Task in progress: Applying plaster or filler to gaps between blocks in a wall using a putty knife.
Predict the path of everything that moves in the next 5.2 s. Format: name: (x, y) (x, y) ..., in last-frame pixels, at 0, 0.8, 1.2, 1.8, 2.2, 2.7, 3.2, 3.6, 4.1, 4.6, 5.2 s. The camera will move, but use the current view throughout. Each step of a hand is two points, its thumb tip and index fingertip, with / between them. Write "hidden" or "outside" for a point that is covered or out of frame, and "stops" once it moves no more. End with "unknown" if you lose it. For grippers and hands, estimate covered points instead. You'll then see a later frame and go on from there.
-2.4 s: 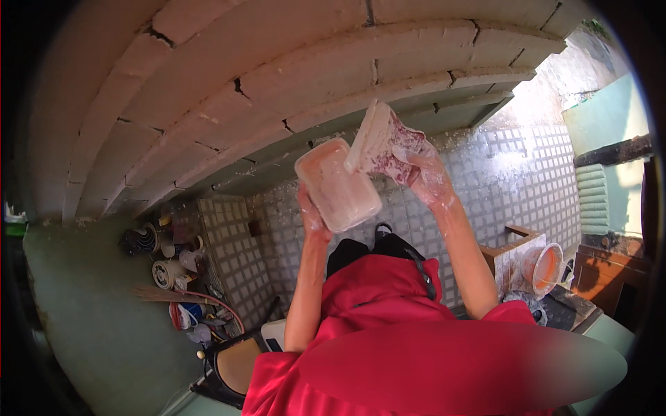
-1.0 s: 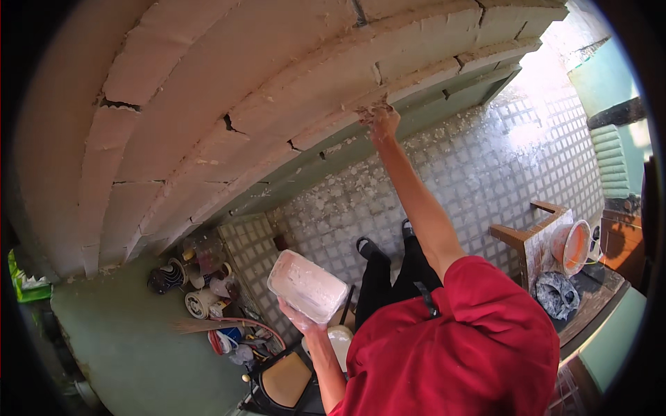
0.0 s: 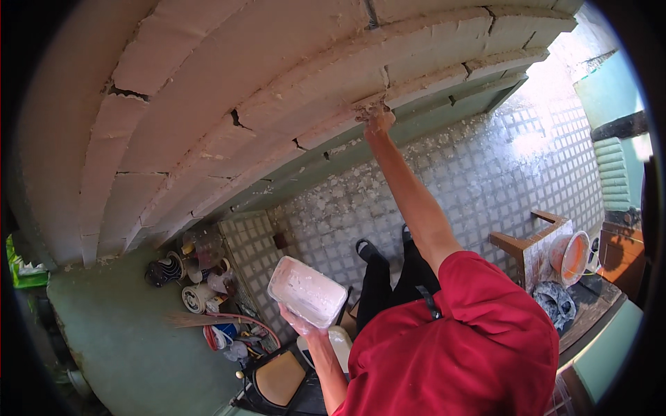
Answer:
plastic tub of plaster: (307, 292) (308, 297) (308, 305) (299, 309) (300, 304) (304, 305) (308, 304) (305, 308) (306, 310) (306, 313) (294, 316)
plaster-covered putty knife: (373, 106) (384, 107) (364, 97) (360, 97) (369, 108) (373, 88) (372, 90) (368, 109) (376, 106) (357, 110) (337, 100)
left hand: (280, 304)/(287, 282) (280, 308)/(287, 285) (280, 314)/(288, 294) (272, 316)/(281, 299) (273, 310)/(283, 295) (275, 313)/(287, 295) stops
right hand: (373, 105)/(375, 108) (387, 123)/(384, 108) (370, 118)/(359, 102) (358, 113)/(352, 101) (372, 125)/(368, 112) (377, 93)/(374, 87) (370, 95)/(371, 86) (370, 108)/(369, 102) (378, 106)/(376, 97) (362, 125)/(357, 107) (336, 116)/(328, 104)

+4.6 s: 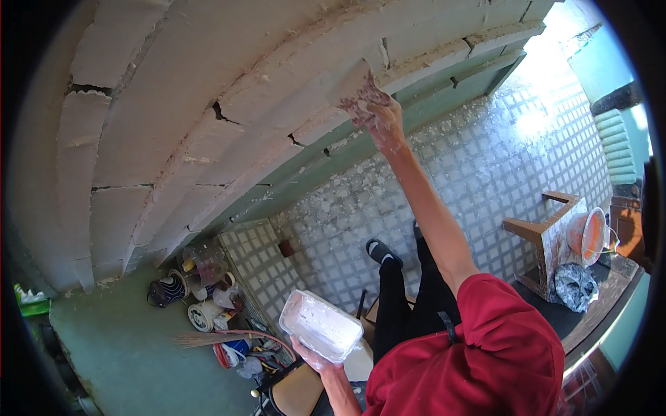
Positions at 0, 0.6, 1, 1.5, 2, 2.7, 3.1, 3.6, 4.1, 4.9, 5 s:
plastic tub of plaster: (321, 327) (307, 330) (304, 325) (332, 323) (344, 326) (332, 328) stops
plaster-covered putty knife: (358, 92) (334, 82) (339, 87) (338, 95) (346, 88) (383, 70) (344, 99) (348, 91) (390, 65) (361, 68) (328, 84)
left hand: (290, 338)/(299, 316) (279, 339)/(288, 319) (274, 333)/(286, 314) (301, 334)/(313, 314) (314, 336)/(324, 317) (301, 338)/(311, 321) (302, 335)/(313, 318) stops
right hand: (365, 107)/(357, 88) (334, 101)/(324, 87) (342, 109)/(329, 92) (340, 114)/(327, 97) (356, 105)/(344, 88) (374, 94)/(368, 72) (352, 116)/(342, 91) (356, 108)/(345, 86) (392, 78)/(387, 53) (361, 87)/(355, 64) (335, 103)/(326, 81)

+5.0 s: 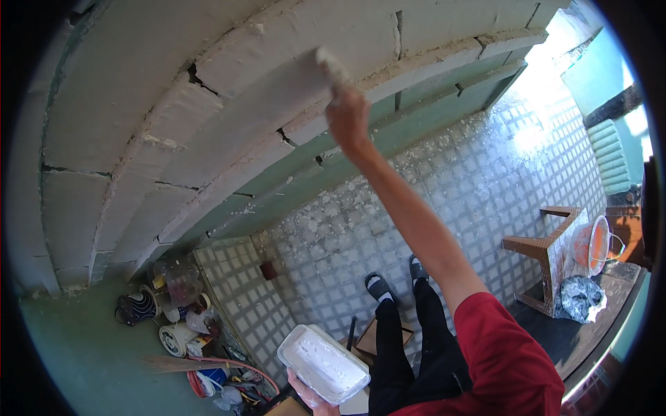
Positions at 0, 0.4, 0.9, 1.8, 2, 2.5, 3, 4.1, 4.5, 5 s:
plastic tub of plaster: (324, 363) (326, 366) (314, 368) (311, 370) (310, 373) (309, 369) (308, 370) (309, 376) stops
plaster-covered putty knife: (332, 68) (317, 73) (326, 90) (350, 105) (333, 93) (342, 88) (334, 79) (288, 103) (320, 73) (361, 55)
left hand: (287, 371)/(301, 350) (289, 373)/(303, 354) (281, 372)/(297, 359) (274, 380)/(288, 358) (273, 383)/(288, 361) (272, 379)/(286, 356) (272, 378)/(285, 354) (273, 385)/(287, 365) (278, 388)/(291, 368) (278, 385)/(293, 368)
right hand: (339, 91)/(330, 64) (324, 98)/(310, 75) (331, 116)/(317, 96) (346, 109)/(346, 101) (331, 87)/(332, 88) (337, 87)/(335, 85) (338, 91)/(332, 86) (299, 116)/(289, 97) (324, 102)/(319, 88) (358, 80)/(356, 63)

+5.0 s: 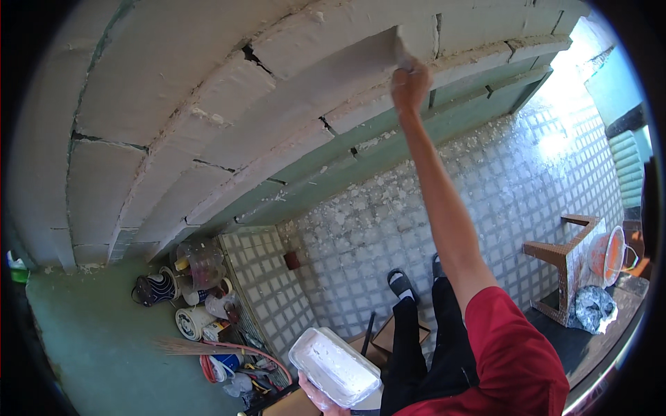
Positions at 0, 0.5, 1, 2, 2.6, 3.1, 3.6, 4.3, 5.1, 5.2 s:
plastic tub of plaster: (335, 367) (334, 369) (344, 369) (329, 376) (330, 381) (328, 381) (312, 374) (297, 372) (281, 374) (289, 372)
plaster-covered putty knife: (402, 51) (394, 66) (387, 107) (380, 89) (347, 99) (362, 97) (320, 103) (330, 127) (323, 109) (346, 107)
left hand: (299, 372)/(315, 356) (297, 376)/(312, 357) (307, 377)/(320, 357) (286, 389)/(298, 361) (293, 393)/(302, 365) (291, 392)/(301, 364) (276, 382)/(289, 358) (261, 377)/(274, 354) (246, 379)/(258, 356) (252, 376)/(265, 352)
right hand: (399, 74)/(397, 59) (379, 95)/(374, 68) (388, 128)/(379, 107) (372, 92)/(372, 89) (362, 93)/(360, 90) (365, 105)/(360, 86) (335, 124)/(326, 114) (333, 137)/(327, 119) (315, 115)/(316, 109) (340, 103)/(340, 99)

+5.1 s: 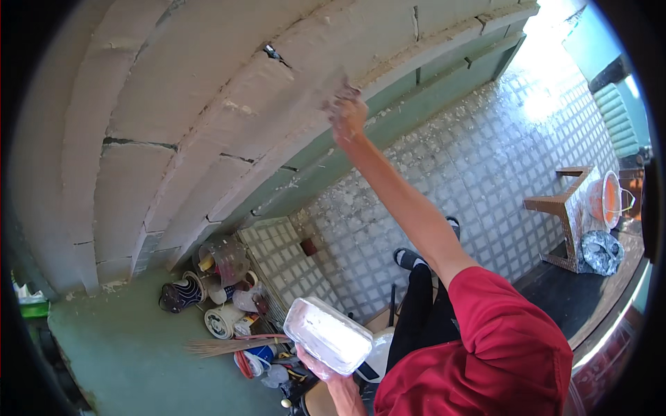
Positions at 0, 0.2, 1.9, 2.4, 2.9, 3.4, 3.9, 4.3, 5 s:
plastic tub of plaster: (328, 336) (336, 331) hidden hidden (330, 325) (331, 321) (348, 325) (336, 325) (335, 330)
plaster-covered putty knife: (338, 92) (356, 89) (353, 79) (355, 88) (315, 97) (348, 87) (363, 90) (357, 55) (362, 61)
right hand: (332, 97)/(332, 92) (350, 86)/(350, 83) (352, 95)/(339, 81) (364, 104)/(353, 85) (332, 115)/(316, 99) (356, 102)/(348, 88) (366, 96)/(367, 94) (340, 61)/(342, 60) (363, 86)/(357, 61)

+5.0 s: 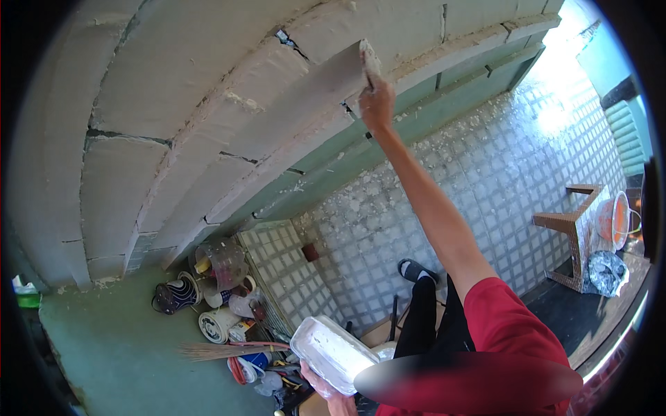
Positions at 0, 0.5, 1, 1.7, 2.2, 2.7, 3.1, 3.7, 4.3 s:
plastic tub of plaster: (332, 354) (341, 356) (350, 355) (355, 357) (353, 361) (344, 363) (336, 354) (322, 367) (336, 361)
plaster-covered putty knife: (369, 62) (385, 64) (382, 73) (330, 82) (351, 64) (386, 166) (476, 232) (419, 69) (333, 115)
left hand: (299, 362)/(311, 339) (304, 361)/(317, 340) (315, 364)/(327, 345) (321, 368)/(333, 349) (320, 371)/(331, 350) (307, 376)/(319, 349) (293, 366)/(312, 335) (287, 384)/(296, 352) (300, 377)/(309, 352)
right hand: (369, 89)/(365, 62) (380, 92)/(377, 81) (371, 101)/(367, 88) (335, 111)/(330, 92) (349, 91)/(350, 85) (408, 174)/(393, 155) (496, 233)/(487, 214) (425, 89)/(423, 75) (346, 127)/(336, 113)

